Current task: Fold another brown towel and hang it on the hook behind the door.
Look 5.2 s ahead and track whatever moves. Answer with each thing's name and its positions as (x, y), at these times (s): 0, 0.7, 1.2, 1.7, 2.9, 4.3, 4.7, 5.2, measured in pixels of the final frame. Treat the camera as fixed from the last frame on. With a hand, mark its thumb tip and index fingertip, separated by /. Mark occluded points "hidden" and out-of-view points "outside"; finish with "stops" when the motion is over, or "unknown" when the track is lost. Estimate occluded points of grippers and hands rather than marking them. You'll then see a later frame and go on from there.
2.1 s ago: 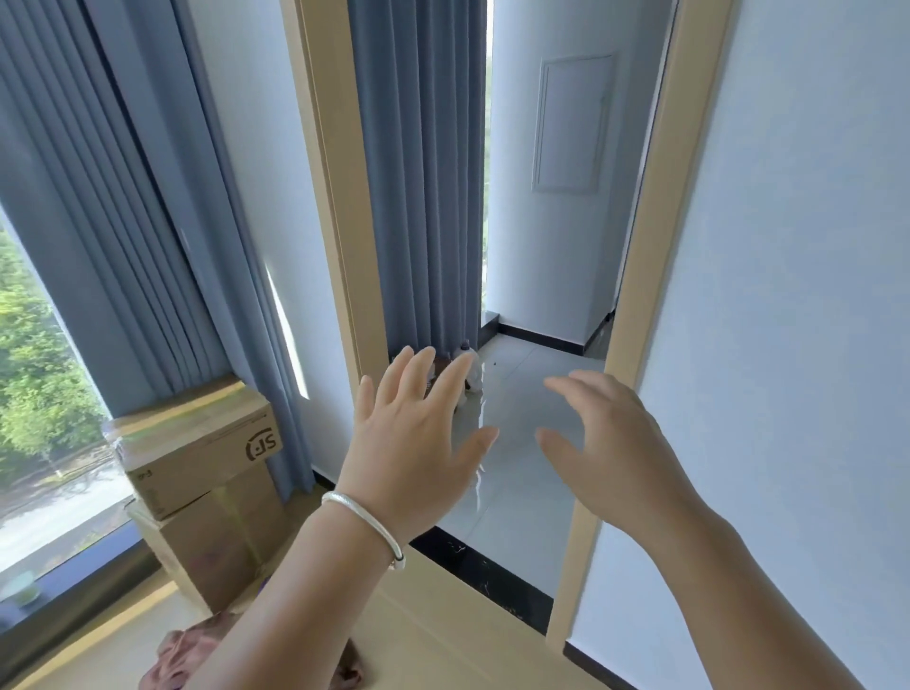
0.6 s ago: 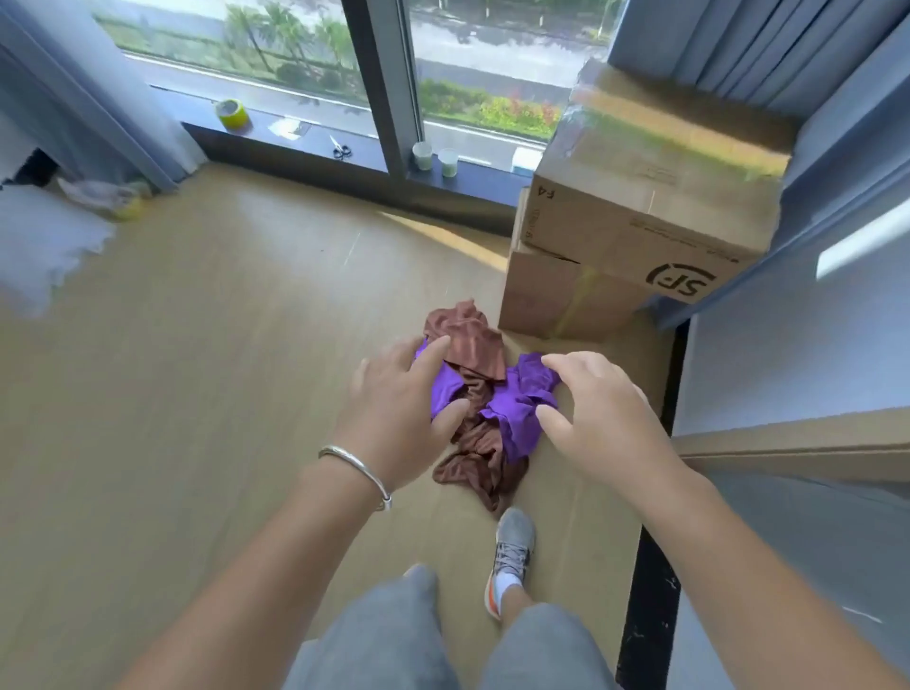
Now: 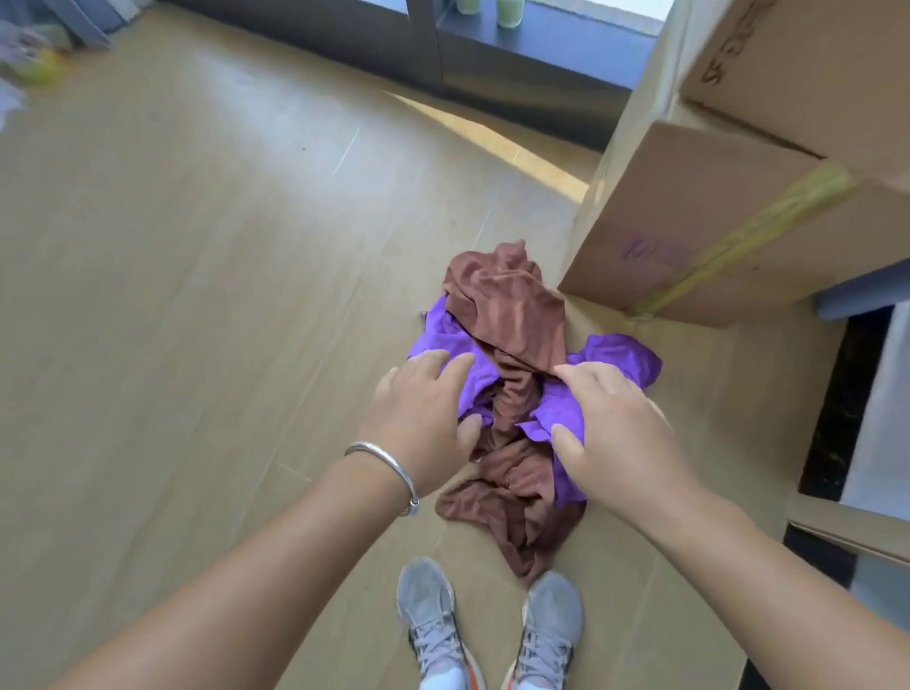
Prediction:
brown towel: (506, 306) (506, 306) (502, 293) (521, 290) (156, 264) (199, 527) (199, 527) (210, 533)
left hand: (479, 407)/(470, 346) (435, 311)/(445, 289) (469, 320)/(475, 296) (526, 319)/(526, 317) outside outside outside/(212, 666) outside/(237, 671)
right hand: (555, 427)/(555, 367) (463, 331)/(463, 312) (509, 335)/(509, 322) (557, 333)/(551, 327) outside outside/(186, 684) (290, 650)/(259, 619) (313, 592)/(307, 594)

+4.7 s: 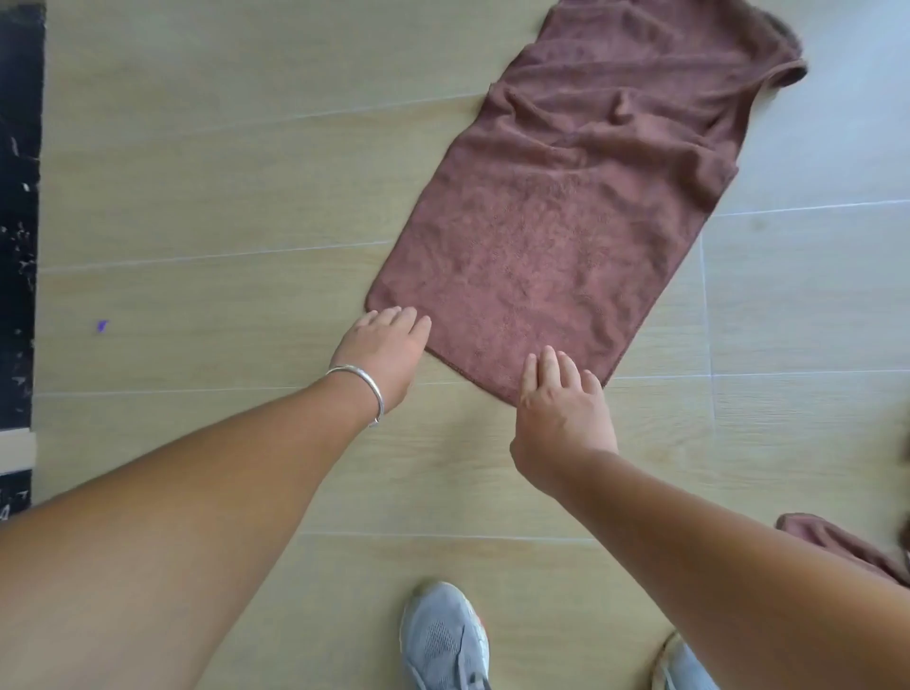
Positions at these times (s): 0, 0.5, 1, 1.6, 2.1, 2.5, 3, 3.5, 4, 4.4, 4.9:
brown towel: (576, 178) (580, 197) (548, 324) (586, 112) hidden hidden (162, 329) (444, 591) (469, 477) (478, 432) (482, 415)
left hand: (399, 359)/(422, 311) (388, 368)/(415, 344) (395, 561)/(426, 542) (285, 439)/(175, 388) unknown
right hand: (524, 419)/(532, 346) (575, 394)/(558, 384) (692, 564)/(660, 547) unknown

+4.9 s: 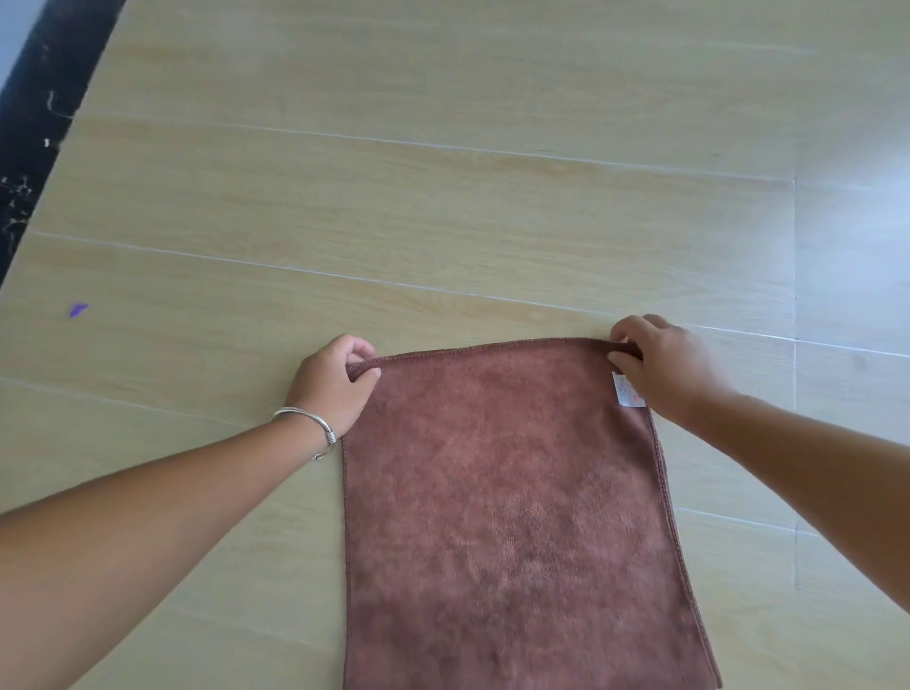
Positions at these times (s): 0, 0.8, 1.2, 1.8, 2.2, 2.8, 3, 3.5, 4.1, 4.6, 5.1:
brown towel: (509, 519) (492, 374) (492, 374) (490, 291) (489, 287) (484, 286) (485, 276) (518, 303) hidden hidden hidden
left hand: (371, 374)/(374, 360) (439, 360)/(444, 302) (425, 529)/(437, 451) (383, 394)/(420, 357) (374, 389)/(416, 356) (381, 420)/(401, 388) (373, 380)/(400, 374) (240, 366)/(311, 257) unknown
right hand: (619, 355)/(617, 340) (518, 360)/(511, 300) (543, 514)/(528, 446) (575, 417)/(546, 356) (574, 388)/(544, 343) (592, 404)/(566, 370) (599, 380)/(573, 363) (801, 328)/(726, 243) unknown

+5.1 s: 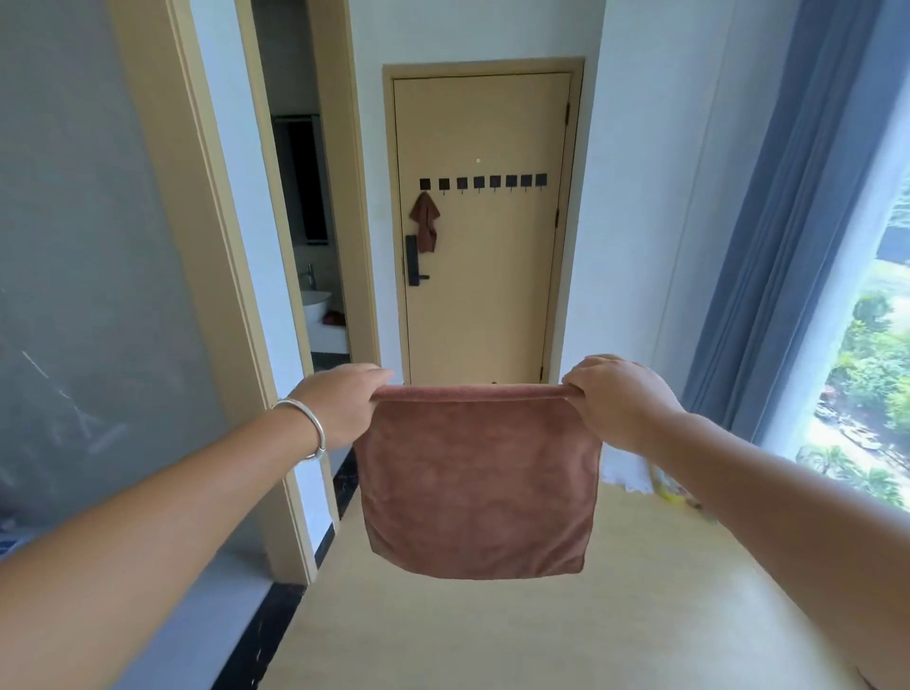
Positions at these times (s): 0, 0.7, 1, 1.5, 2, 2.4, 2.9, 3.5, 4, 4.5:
brown towel: (479, 481) (532, 407) (549, 409) (502, 378) (456, 325) (466, 318) (492, 277) (464, 266) (448, 257) (456, 244)
left hand: (371, 388)/(377, 404) (406, 247)/(408, 278) (419, 257)/(424, 285) (415, 272)/(414, 292) (395, 263)/(394, 278) (408, 254)/(416, 260) (442, 233)/(449, 237) (423, 223)/(429, 229) (413, 224)/(421, 230) (425, 212)/(430, 218)
right hand: (567, 382)/(568, 397) (653, 262)/(652, 287) (661, 260)/(658, 285) (581, 269)/(580, 286) (515, 257)/(518, 272) (515, 250)/(520, 262) (533, 229)/(538, 239) (500, 219)/(503, 228) (477, 222)/(480, 229) (481, 210)/(483, 217)

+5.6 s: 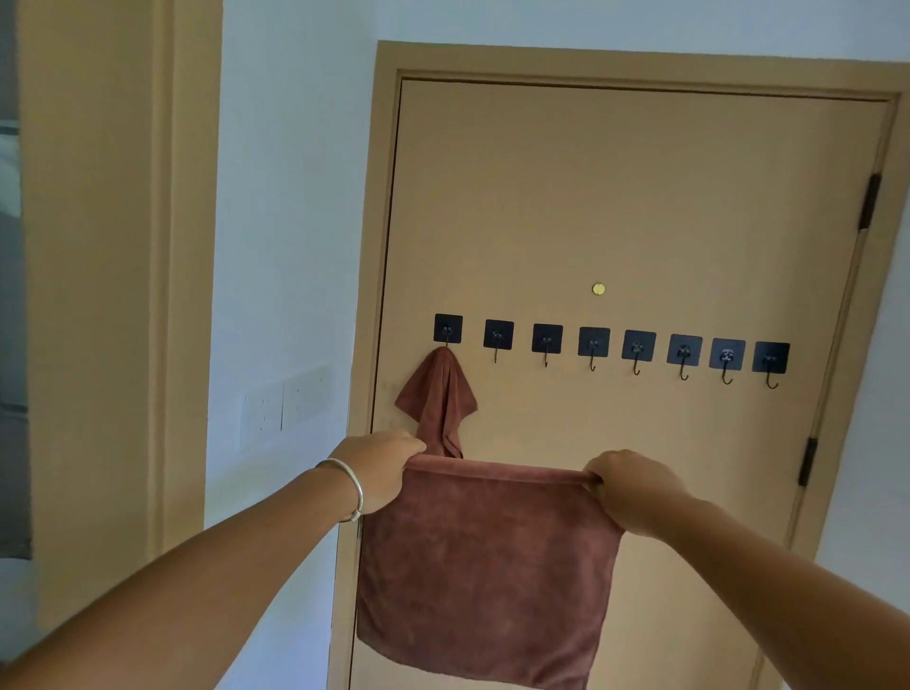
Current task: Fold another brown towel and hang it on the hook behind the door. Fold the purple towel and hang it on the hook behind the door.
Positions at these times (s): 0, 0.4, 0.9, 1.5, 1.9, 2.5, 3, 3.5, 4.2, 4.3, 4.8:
brown towel: (483, 569) (477, 517) (507, 435) (501, 396) (491, 390) (481, 413) (495, 415) (498, 420) (524, 431) stops
left hand: (402, 454)/(429, 449) (404, 433)/(432, 436) (437, 380)/(453, 386) (446, 348)/(455, 350) (457, 359)/(475, 351) (474, 389)/(478, 380) (481, 427)/(481, 411) (479, 436)/(488, 416) (534, 397)/(541, 375) (557, 397)/(563, 374) (684, 432)/(688, 405)
right hand: (592, 470)/(587, 488) (564, 445)/(558, 462) (562, 392)/(550, 403) (544, 367)/(533, 362) (537, 359)/(515, 345) (511, 397)/(503, 368) (503, 406)/(501, 396) (492, 423)/(498, 391) (554, 419)/(559, 387) (582, 420)/(590, 386) (714, 446)/(739, 416)

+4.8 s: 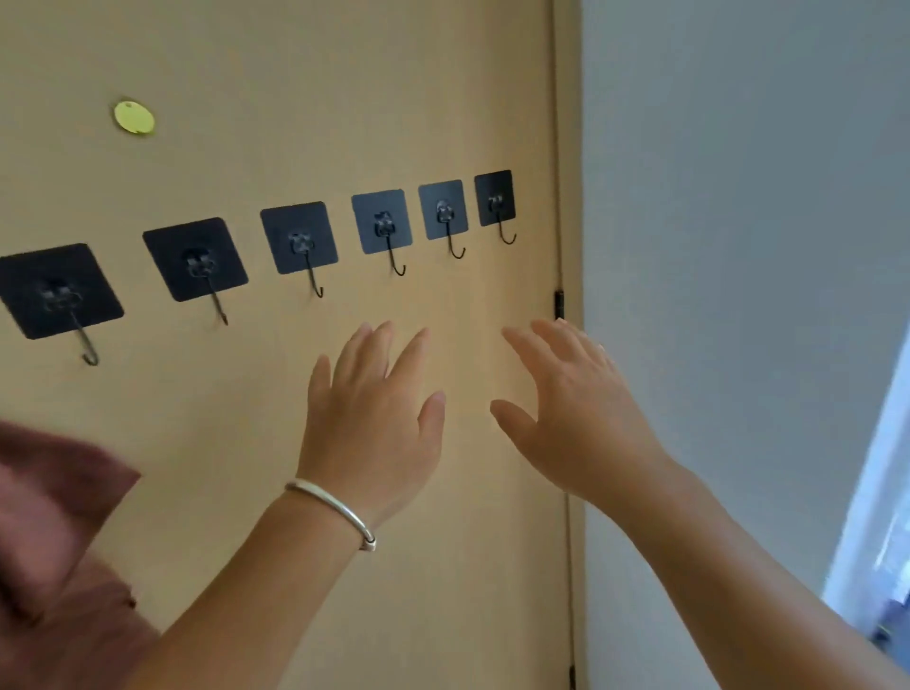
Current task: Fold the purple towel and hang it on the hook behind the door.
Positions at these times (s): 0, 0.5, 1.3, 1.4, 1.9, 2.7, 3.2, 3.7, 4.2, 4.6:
left hand: (434, 388)/(421, 326) (549, 416)/(556, 343) unknown
right hand: (490, 392)/(506, 315) (622, 435)/(671, 349) unknown

